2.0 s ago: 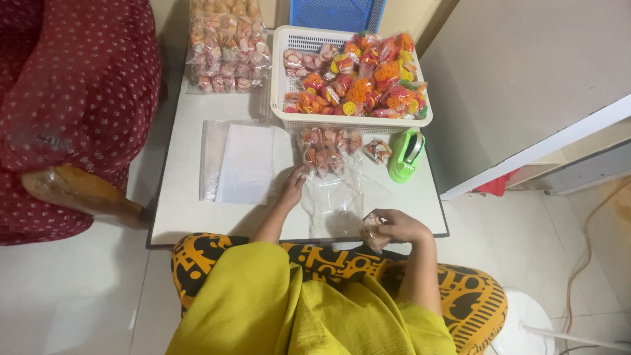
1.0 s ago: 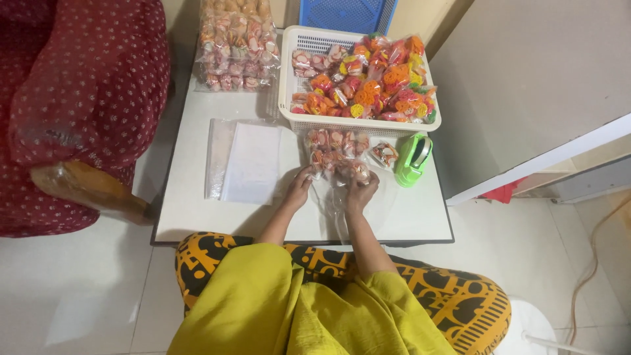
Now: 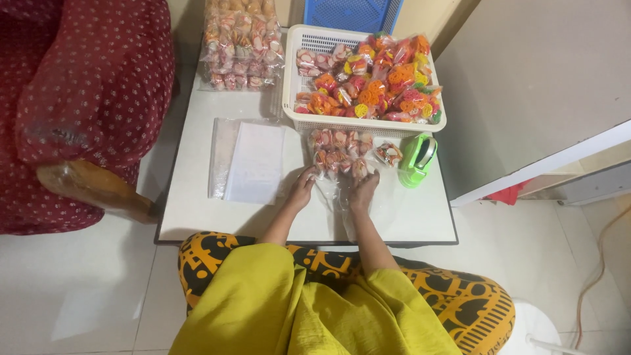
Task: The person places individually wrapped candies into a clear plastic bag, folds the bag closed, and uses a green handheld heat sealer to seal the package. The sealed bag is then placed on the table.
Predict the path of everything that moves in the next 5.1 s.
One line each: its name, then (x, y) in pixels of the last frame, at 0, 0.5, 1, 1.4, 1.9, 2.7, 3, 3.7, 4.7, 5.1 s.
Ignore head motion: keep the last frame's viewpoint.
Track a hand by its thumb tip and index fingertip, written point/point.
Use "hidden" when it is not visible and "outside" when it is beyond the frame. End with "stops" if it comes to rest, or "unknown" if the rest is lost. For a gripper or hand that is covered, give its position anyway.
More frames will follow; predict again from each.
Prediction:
wrapped pink candy packet: (388, 154) (388, 154) (388, 154) (388, 154) (388, 154) (388, 154) (388, 154) (387, 152) (391, 169) (394, 189)
right hand: (368, 169)/(374, 170) (353, 165)/(367, 158) (368, 165)/(371, 165) (338, 173)/(350, 168) (342, 170)/(349, 169) (346, 185)/(354, 174) (351, 212)/(363, 191) (387, 168)/(384, 154) (386, 176)/(386, 168) (389, 195)/(391, 185)

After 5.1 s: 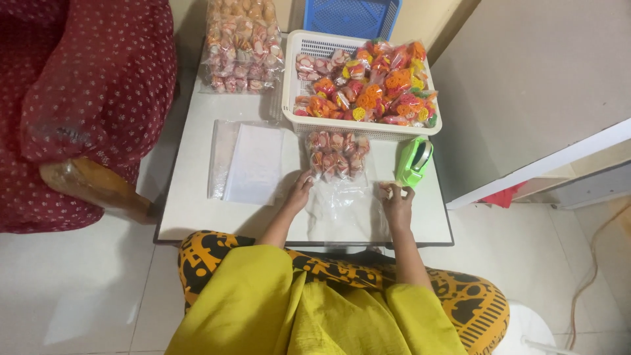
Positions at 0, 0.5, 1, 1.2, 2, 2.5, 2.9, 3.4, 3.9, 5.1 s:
wrapped pink candy packet: (390, 190) (398, 200) (369, 244) (356, 214) (362, 185) (366, 181) (368, 175) (366, 164) stops
right hand: (386, 197)/(387, 187) (389, 203)/(403, 197) (379, 245)/(365, 229) (357, 218)/(358, 205) (346, 184)/(366, 180) (358, 188)/(368, 186) (358, 187)/(369, 187) (345, 186)/(362, 176) (339, 190)/(338, 172) (339, 191)/(341, 182)

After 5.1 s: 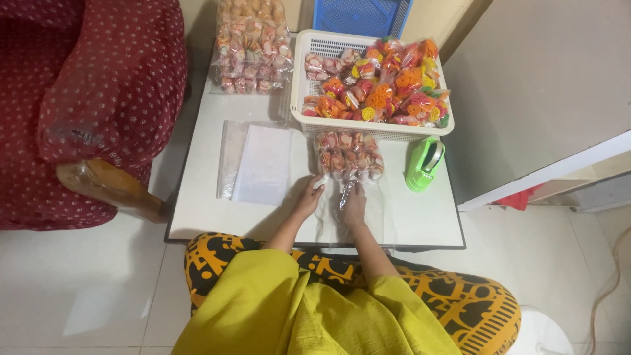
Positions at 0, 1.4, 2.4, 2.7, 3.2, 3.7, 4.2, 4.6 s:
left hand: (323, 184)/(320, 175) (326, 187)/(316, 175) (322, 202)/(327, 184) (326, 202)/(326, 193) (312, 188)/(313, 188) (326, 200)/(321, 179) (324, 188)/(321, 182) (310, 206)/(310, 196)
right hand: (348, 194)/(350, 185) (408, 242)/(392, 238) (392, 202)/(382, 183) (379, 189)/(382, 184) (394, 196)/(392, 196) (392, 201)/(392, 186) (386, 219)/(389, 184) (384, 210)/(393, 194)

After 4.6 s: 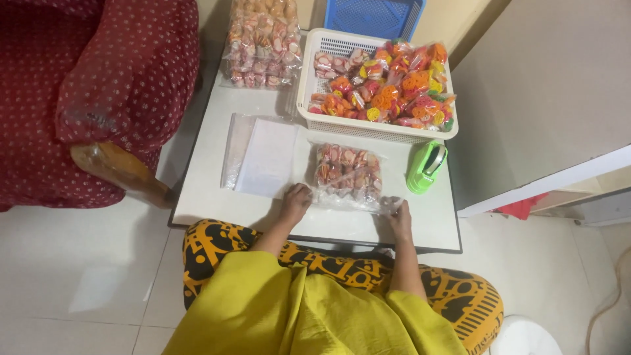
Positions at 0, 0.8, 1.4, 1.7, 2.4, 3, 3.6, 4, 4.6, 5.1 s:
clear plastic bag of candies: (348, 178) (350, 172) (352, 163) stops
left hand: (311, 203)/(311, 194) (313, 157)/(315, 165) (319, 148)/(319, 148) (314, 142)/(318, 146) (316, 151)/(314, 148) (310, 148)/(314, 151) (310, 147)/(314, 153) (310, 144)/(314, 149) (329, 154)/(325, 149) (318, 150)/(319, 154)
right hand: (384, 211)/(394, 197) (397, 169)/(396, 171) (399, 157)/(399, 158) (401, 154)/(399, 160) (399, 163)/(401, 161) (401, 162)/(398, 162) (400, 161)/(393, 166) (405, 158)/(395, 161) (393, 159)/(390, 161) (391, 161)/(388, 166)

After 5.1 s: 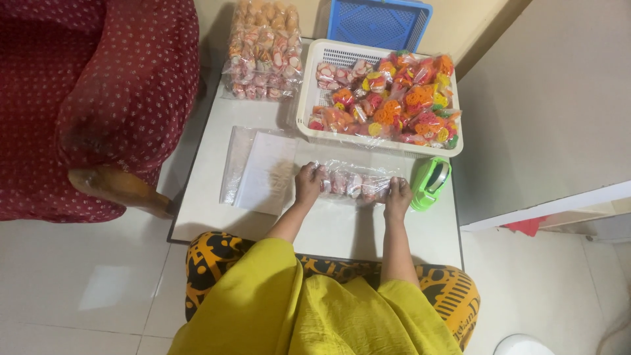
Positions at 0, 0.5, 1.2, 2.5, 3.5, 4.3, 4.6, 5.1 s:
clear plastic bag of candies: (354, 177) (353, 179) (354, 179) (353, 183) (350, 185) (344, 194) stops
left hand: (319, 165)/(320, 169) (320, 165)/(323, 171) (319, 162)/(319, 164) (314, 168)/(314, 170) (316, 178)/(318, 175) (313, 193)/(312, 183) (311, 184)/(313, 185) (313, 171)/(314, 170)
right hand: (393, 178)/(390, 183) (394, 175)/(389, 183) (394, 173)/(393, 174) (396, 176)/(392, 179) (390, 188)/(385, 186) (381, 209)/(382, 203) (389, 199)/(391, 198) (396, 185)/(394, 185)

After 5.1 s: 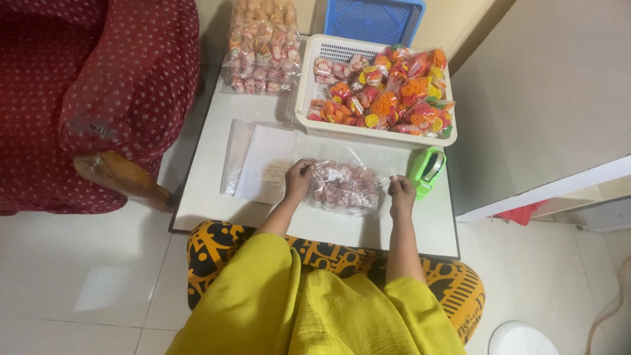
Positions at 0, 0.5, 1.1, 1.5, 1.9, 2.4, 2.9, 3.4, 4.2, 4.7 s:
left hand: (313, 165)/(313, 163) (307, 163)/(308, 165) (307, 161)/(309, 164) (316, 146)/(312, 150) (323, 136)/(319, 136) (319, 156)/(312, 160) (313, 159)/(313, 160) (324, 157)/(322, 155) (320, 161)/(318, 162) (320, 163)/(319, 163)
right hand: (394, 177)/(392, 178) (394, 155)/(396, 147) (341, 147)/(346, 139) (333, 170)/(336, 163) (335, 169)/(336, 155) (393, 164)/(401, 161) (388, 171)/(388, 173) (380, 166)/(378, 169) (378, 170)/(382, 166) (356, 175)/(356, 158)

